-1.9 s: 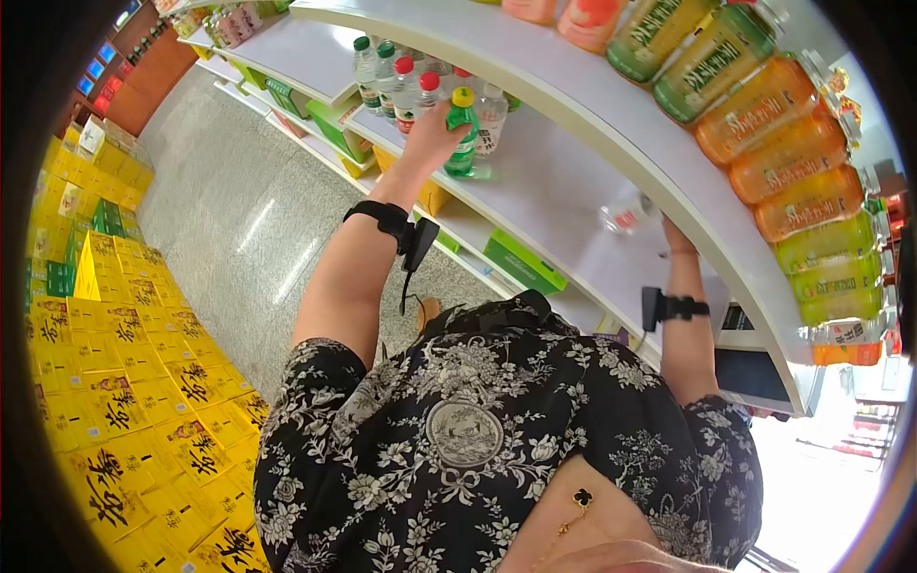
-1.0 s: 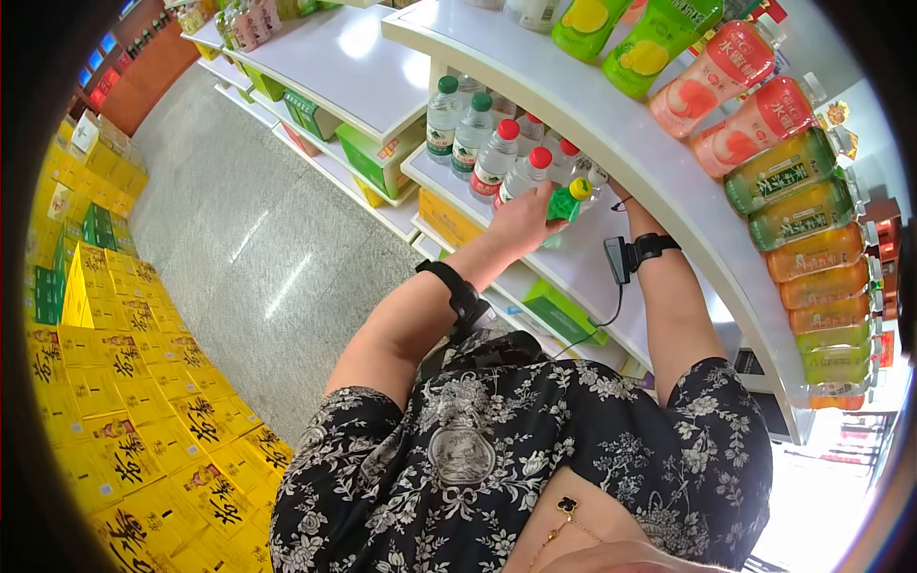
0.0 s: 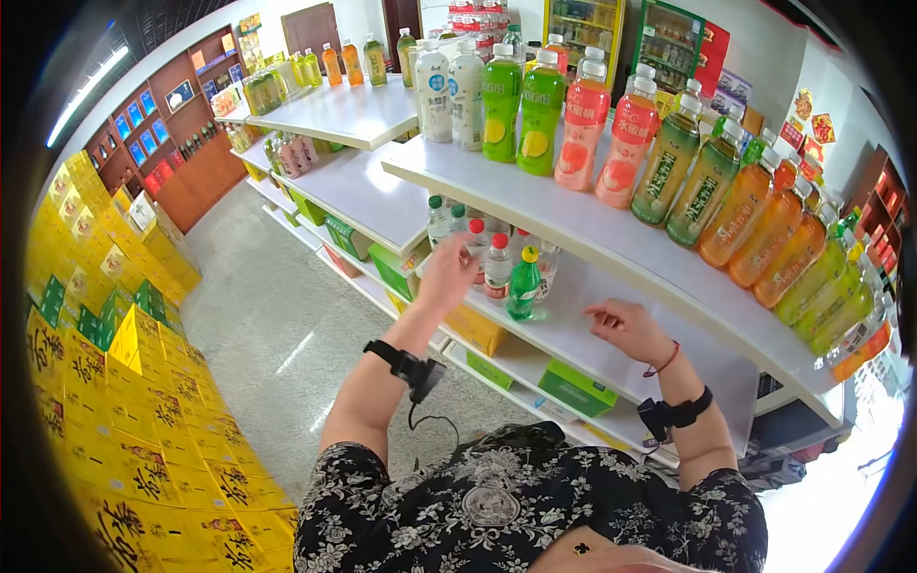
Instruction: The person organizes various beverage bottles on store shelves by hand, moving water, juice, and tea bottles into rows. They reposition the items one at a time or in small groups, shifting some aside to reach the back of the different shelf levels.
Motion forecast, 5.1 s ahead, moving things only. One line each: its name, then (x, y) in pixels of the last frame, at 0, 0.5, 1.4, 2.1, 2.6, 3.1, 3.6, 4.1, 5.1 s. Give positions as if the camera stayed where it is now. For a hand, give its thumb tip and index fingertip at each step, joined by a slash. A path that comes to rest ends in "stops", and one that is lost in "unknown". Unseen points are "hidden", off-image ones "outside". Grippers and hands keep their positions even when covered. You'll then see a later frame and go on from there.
white drink bottle: (467, 97) (467, 97) (472, 99) (413, 108) (406, 107) stops
green lemon drink bottle: (500, 106) (500, 106) (500, 106) (500, 106) (500, 106) (501, 106) (439, 109) (435, 109) (434, 102)
green lemon drink bottle: (540, 116) (540, 116) (540, 116) (540, 116) (540, 116) (540, 116) (540, 116) (540, 116) (486, 99)
left hand: (481, 260)/(471, 238) (452, 162)/(421, 137) (477, 48)/(468, 44) (411, 57)/(417, 46) (435, 47)/(427, 26) (517, 53)/(499, 44) (447, 54)/(434, 46) (438, 61)/(425, 47) (440, 167)/(435, 160)
right hand: (593, 335)/(587, 317) (590, 294)/(587, 270) (503, 195)/(511, 182) (501, 194)/(509, 184) (502, 197)/(508, 187) (499, 198)/(503, 189) (498, 199)/(502, 191) (503, 190)/(508, 176) (472, 53)/(491, 45)

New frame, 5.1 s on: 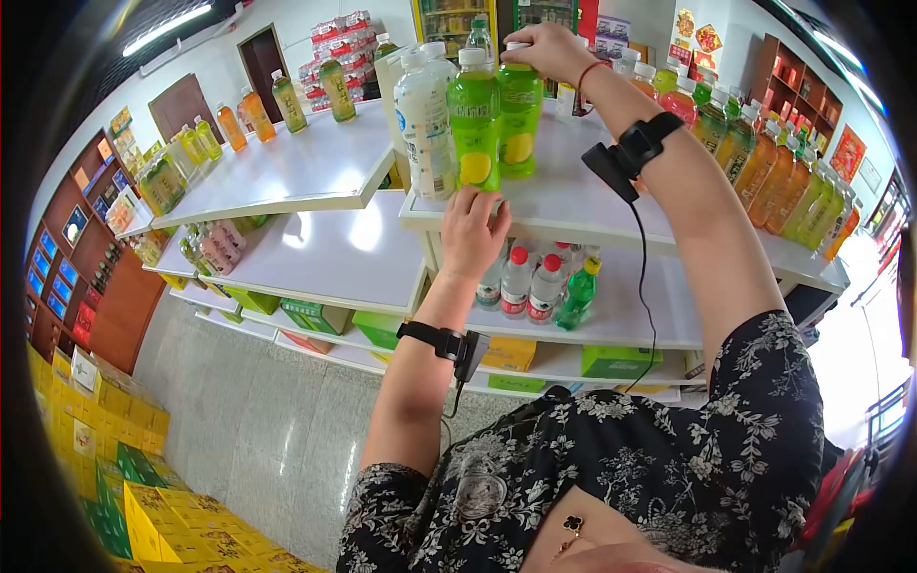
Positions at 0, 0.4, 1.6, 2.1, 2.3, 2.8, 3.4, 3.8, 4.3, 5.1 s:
green lemon drink bottle: (519, 112) (499, 112) (539, 107) stops
pink peach drink bottle: (637, 125) (637, 125) (637, 123) (577, 135) (558, 138) (560, 130) (537, 125) (536, 129) (598, 145) (598, 145)
pink peach drink bottle: (678, 106) (678, 106) (681, 144) (677, 143) (671, 139) (580, 109) (557, 99) (582, 107) stops
dark green label tea bottle: (709, 126) (709, 126) (709, 126) (709, 126) (709, 126) (709, 126) (709, 126) (709, 126) (709, 126) (687, 144)
dark green label tea bottle: (734, 148) (734, 148) (734, 148) (734, 148) (734, 148) (734, 148) (734, 148) (734, 148) (734, 148) (741, 168)
left hand: (505, 205)/(499, 198) (501, 204)/(496, 189) (646, 150)/(608, 132) (586, 154)/(547, 144) (566, 156)/(525, 143) (570, 169)/(528, 149) (552, 172)/(501, 143) (548, 174)/(498, 145) (666, 177)/(650, 138) (691, 174)/(663, 154)
right hand: (503, 58)/(512, 47) (468, 55)/(476, 43) (676, 93)/(678, 80) (667, 83)/(672, 77) (654, 77)/(657, 69) (561, 55)/(566, 55) (524, 57)/(527, 51) (671, 94)/(671, 79) (757, 124)/(759, 109) (738, 113)/(741, 111)

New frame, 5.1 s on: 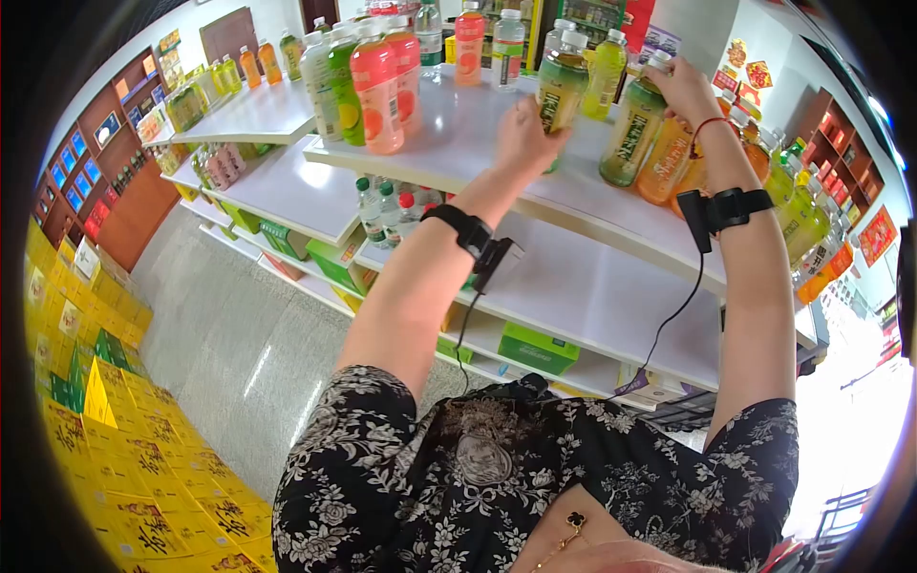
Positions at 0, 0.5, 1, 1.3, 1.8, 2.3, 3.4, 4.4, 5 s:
dark green label tea bottle: (559, 96) (442, 86) (445, 81) (454, 81) (446, 83) (417, 94) stops
dark green label tea bottle: (635, 126) (615, 115) (478, 76) (479, 70) (468, 51) (439, 38) stops
amber honey tea bottle: (666, 155) (666, 155) (666, 155) (666, 155) (666, 155) (666, 155) (530, 104) (462, 81) (458, 85)
amber honey tea bottle: (693, 179) (693, 179) (693, 179) (693, 179) (693, 179) (693, 179) (673, 138) (490, 50) (493, 78)
left hand: (566, 130)/(537, 108) (455, 115)/(422, 96) (453, 126)/(410, 91) (455, 135)/(412, 93) (453, 146)/(413, 101) (611, 164)/(594, 117) (543, 126)/(511, 104) (488, 131)/(437, 79) (475, 133)/(434, 93)
right hand: (644, 66)/(663, 73) (621, 50)/(641, 67) (491, 17)/(514, 27) (472, 17)/(492, 26) (470, 20)/(480, 26) (711, 91)/(718, 82) (675, 70)/(689, 81) (494, 29)/(504, 28) (538, 37)/(550, 32)

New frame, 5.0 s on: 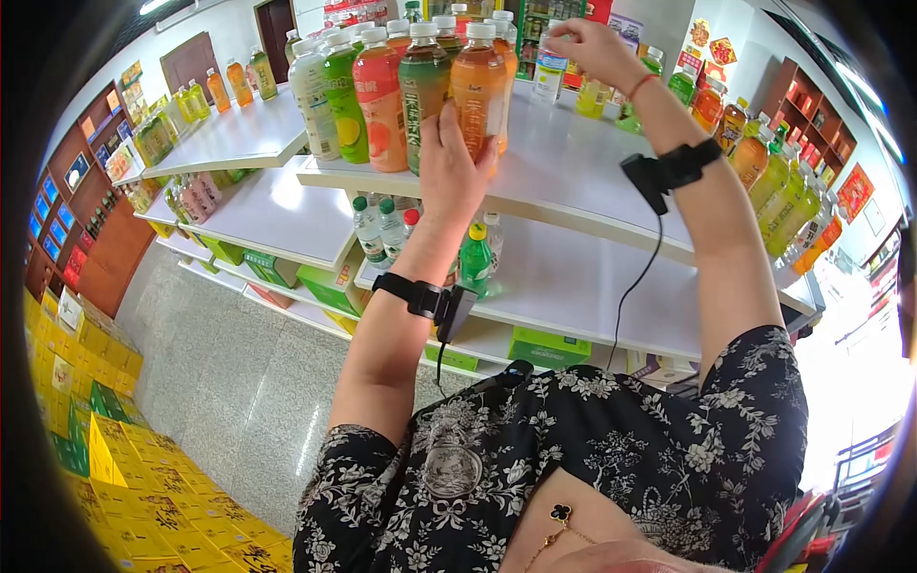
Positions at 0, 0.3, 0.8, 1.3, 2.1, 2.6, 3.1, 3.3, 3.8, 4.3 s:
amber honey tea bottle: (477, 95) (477, 102) (474, 106) (477, 106) (482, 105) (449, 121) stops
amber honey tea bottle: (749, 159) (749, 159) (730, 173) (549, 91) (514, 51) (482, 87) stops
yellow-green tea bottle: (769, 188) (769, 188) (769, 188) (769, 188) (769, 188) (769, 188) (763, 199) (734, 186) (696, 170) (552, 131)
yellow-green tea bottle: (784, 208) (784, 208) (784, 208) (784, 208) (784, 208) (784, 208) (761, 198) (746, 194) (739, 187) (727, 181)
left hand: (494, 143)/(451, 103) (494, 156)/(452, 119) (482, 175)/(450, 140) (480, 181)/(449, 141) (480, 177)/(449, 137) (583, 179)/(580, 143) (724, 208)/(712, 172) (712, 197)/(698, 169) (673, 183)/(655, 159) (555, 146)/(538, 126)
right hand: (547, 43)/(555, 36) (715, 91)/(724, 83) (733, 118)/(744, 115) (558, 38)/(577, 33) (505, 27)/(507, 24) (709, 121)/(710, 106) (728, 218)/(742, 205) (717, 214)/(733, 201) (713, 208)/(731, 194) (713, 198)/(731, 188)

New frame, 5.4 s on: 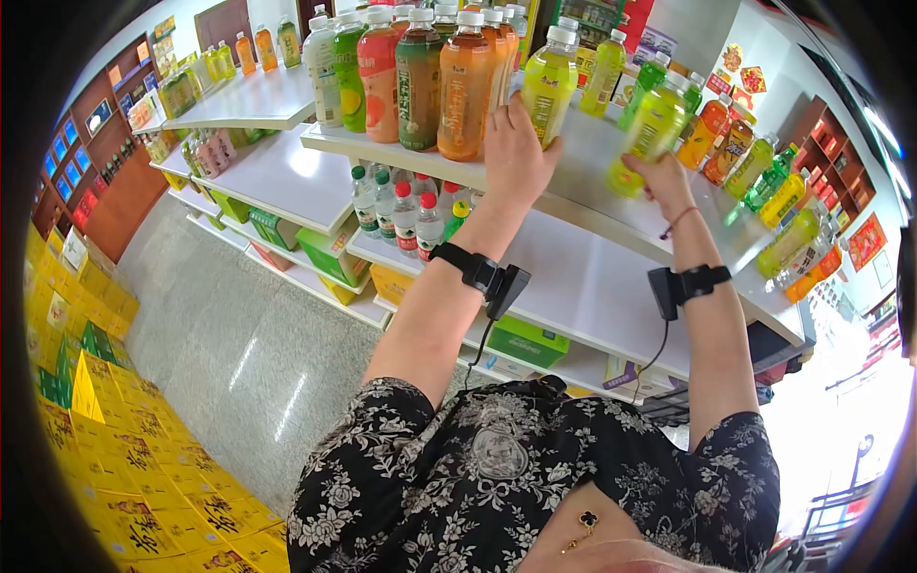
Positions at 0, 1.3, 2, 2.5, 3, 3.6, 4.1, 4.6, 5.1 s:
yellow-green tea bottle: (546, 93) (514, 92) (444, 102) stops
yellow-green tea bottle: (649, 135) (538, 85) (479, 77) stops
yellow-green tea bottle: (791, 241) (791, 241) (786, 246) (772, 228) (644, 123) (586, 79) (569, 66) (524, 86) (524, 86)
left hand: (558, 142)/(521, 98) (532, 154)/(508, 103) (593, 193)/(588, 190) (572, 196)/(567, 194) (578, 202)/(575, 202) (584, 207)/(582, 202) (586, 206)/(583, 202) (548, 171)/(541, 167) (746, 273)/(734, 227)
right hand: (626, 156)/(637, 164) (537, 140)/(536, 122) (771, 251)/(791, 250) (758, 241)/(773, 242) (635, 145)/(643, 142) (557, 125)/(566, 111) (548, 117)/(544, 112) (722, 211)/(720, 182) (787, 269)/(799, 261)

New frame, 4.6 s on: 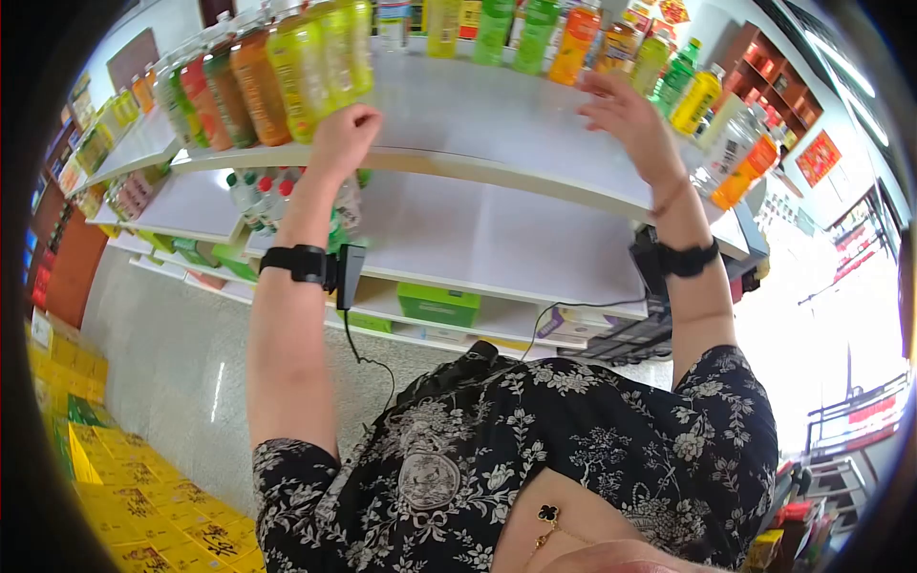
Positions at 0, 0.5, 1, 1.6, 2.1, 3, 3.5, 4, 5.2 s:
clear water bottle with white label: (728, 152) (728, 152) (701, 130) (509, 64) (324, 57) (316, 58) (315, 84) (315, 84) hidden
bright orange juice bottle: (747, 170) (747, 170) (727, 153) (539, 73) (356, 40) (336, 41) (344, 75) (344, 75) hidden
left hand: (383, 121)/(380, 119) (657, 184)/(633, 136) (698, 174)/(672, 137) (520, 109)/(486, 85) (355, 95)/(314, 80) (334, 115)/(286, 86) (382, 292)/(356, 264) (368, 438)/(359, 435) (653, 367)/(638, 363)
right hand: (591, 110)/(584, 80) (714, 175)/(729, 167) (704, 177)/(707, 165) (537, 110)/(541, 100) (380, 86)/(387, 75) (358, 99)/(358, 77) (522, 220)/(506, 197) (603, 330)/(601, 331) (758, 332)/(755, 333)

